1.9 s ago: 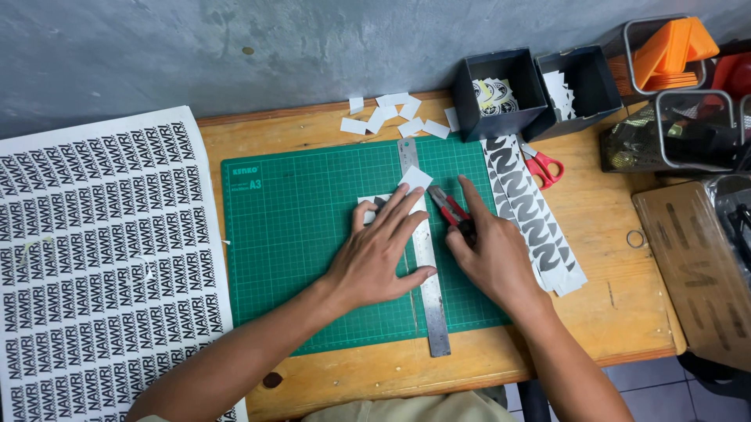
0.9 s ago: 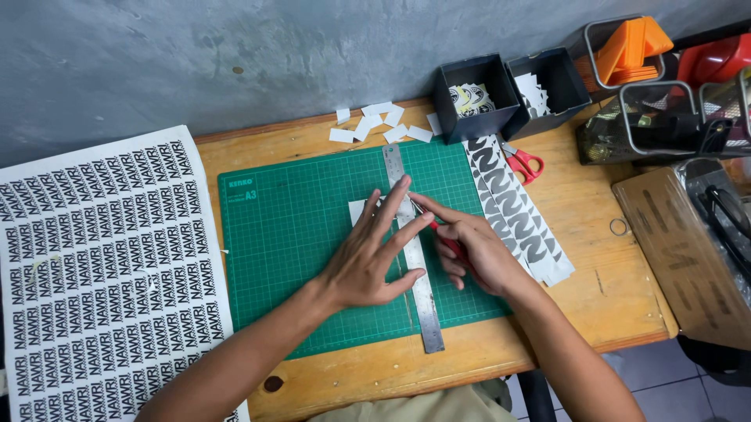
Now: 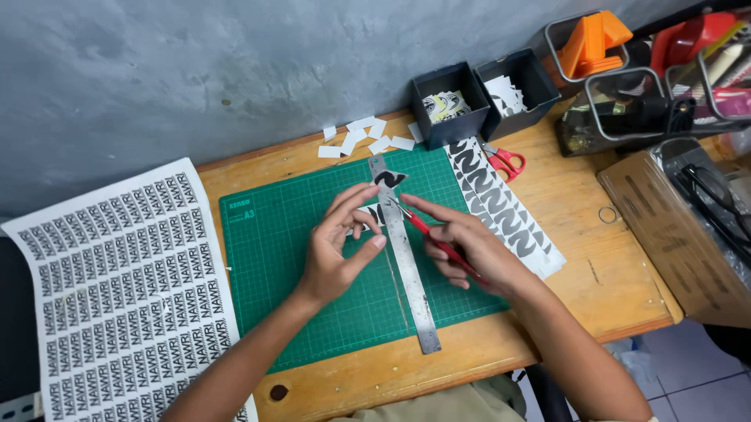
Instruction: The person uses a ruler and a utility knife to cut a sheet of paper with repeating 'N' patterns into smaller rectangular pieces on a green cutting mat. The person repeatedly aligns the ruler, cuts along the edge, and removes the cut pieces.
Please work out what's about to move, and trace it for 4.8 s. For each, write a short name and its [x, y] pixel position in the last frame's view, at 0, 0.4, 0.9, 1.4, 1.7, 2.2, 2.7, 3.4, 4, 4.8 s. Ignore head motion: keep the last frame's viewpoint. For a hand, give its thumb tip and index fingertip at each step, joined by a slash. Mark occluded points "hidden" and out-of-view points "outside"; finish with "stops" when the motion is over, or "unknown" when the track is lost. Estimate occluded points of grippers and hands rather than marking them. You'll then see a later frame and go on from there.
red utility knife: [440, 243] [435, 224] [468, 204] [527, 132] [525, 137] [480, 194] [416, 233] [428, 223] [448, 211] [451, 207]
steel ruler: [402, 254] [402, 254] [402, 254] [402, 254] [402, 254] [402, 254] [402, 254] [407, 249] [424, 234] [435, 236]
small paper piece with a single N: [388, 181] [398, 185] [449, 163] [522, 92] [512, 89] hidden hidden hidden hidden hidden
short paper strip with N pattern: [371, 216] [371, 216] [371, 216] [371, 216] [371, 216] [371, 216] [371, 216] [367, 217] [370, 215] [409, 206]
left hand: [383, 238]/[373, 192] [379, 226]/[381, 193] [418, 233]/[439, 162] [481, 178]/[515, 107] [482, 167]/[510, 96] [429, 237]/[449, 170] [402, 272]/[387, 225] [419, 287]/[395, 220] [425, 278]/[384, 211] [455, 273]/[433, 210]
right hand: [434, 235]/[402, 199] [435, 237]/[422, 180] [466, 209]/[457, 160] [531, 145]/[532, 95] [531, 153]/[530, 101] [483, 210]/[478, 162] [418, 250]/[416, 206] [427, 241]/[427, 201] [446, 227]/[447, 188] [449, 226]/[454, 183]

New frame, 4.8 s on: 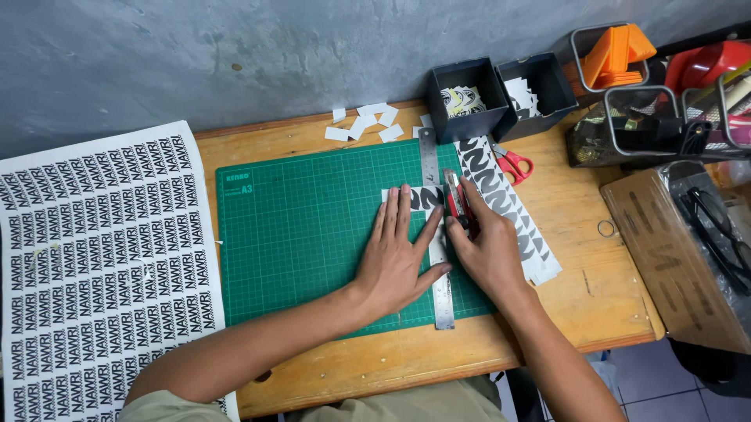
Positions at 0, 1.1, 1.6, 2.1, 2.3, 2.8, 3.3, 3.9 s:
red utility knife: [456, 204] [456, 205] [457, 206] [463, 214] [466, 217] [447, 226] [456, 217] [457, 217]
short paper strip with N pattern: [414, 198] [396, 213] [407, 205] [403, 206] [402, 206] [403, 206] [404, 204] [414, 201]
left hand: [453, 270]/[439, 206] [386, 223]/[395, 195] [404, 211]/[405, 196] [399, 207]/[406, 201] [395, 209]/[409, 199] [393, 210]/[417, 194] [391, 207]/[407, 187] [386, 208]/[394, 176]
right hand: [452, 223]/[462, 180] [449, 222]/[462, 176] [452, 225]/[461, 184] [471, 230]/[467, 205] [475, 234]/[469, 209] [451, 251]/[428, 207] [456, 244]/[431, 209] [460, 243]/[433, 209]

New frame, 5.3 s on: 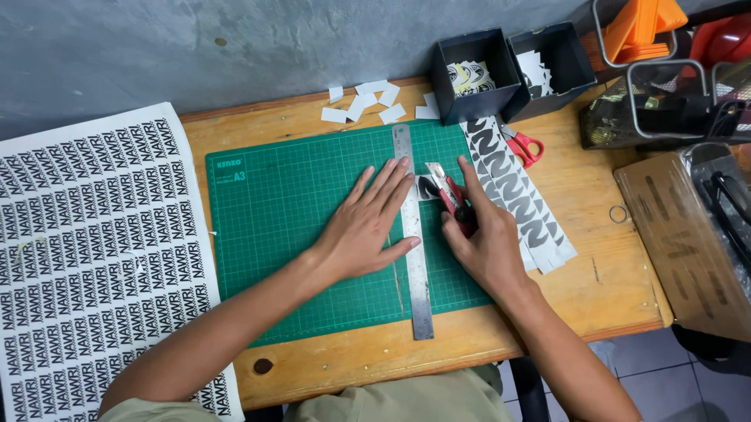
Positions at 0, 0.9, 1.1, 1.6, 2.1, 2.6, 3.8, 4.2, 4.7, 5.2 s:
steel ruler: [413, 232] [414, 220] [413, 219] stops
left hand: [421, 242]/[415, 176] [426, 245]/[415, 181] [428, 246]/[414, 181] [429, 247]/[417, 185] [428, 244]/[416, 183] [427, 244]/[417, 184] [427, 246]/[415, 196] stops
right hand: [450, 220]/[466, 162] [446, 221]/[455, 166] [443, 217]/[452, 165] [440, 211]/[447, 175] [453, 207]/[460, 174] stops

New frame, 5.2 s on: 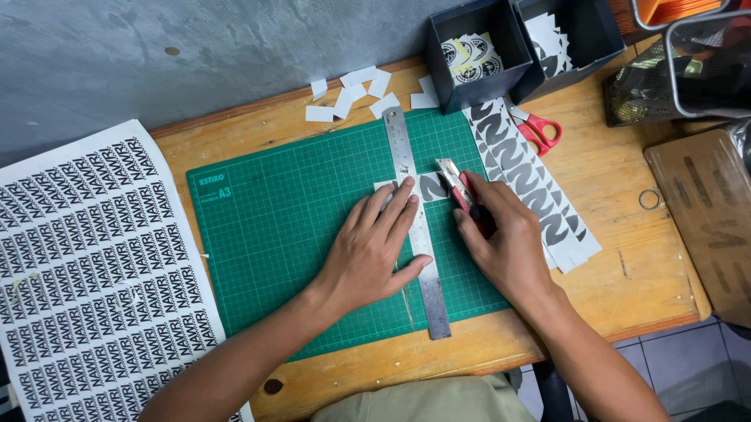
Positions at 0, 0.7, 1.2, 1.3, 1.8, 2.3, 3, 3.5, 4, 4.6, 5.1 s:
red utility knife: [460, 192] [459, 191] [459, 192] [459, 192] [459, 192] [462, 191] [474, 186] [469, 190] [444, 207] [430, 201] [431, 224]
right hand: [459, 211]/[466, 173] [459, 210]/[466, 173] [459, 211]/[466, 174] [459, 210]/[465, 173] [459, 210]/[466, 173] [460, 209]/[467, 173] [466, 208]/[480, 167] [460, 213]/[473, 168] [446, 231]/[451, 185] [442, 238]/[437, 182] [447, 266]/[441, 212]

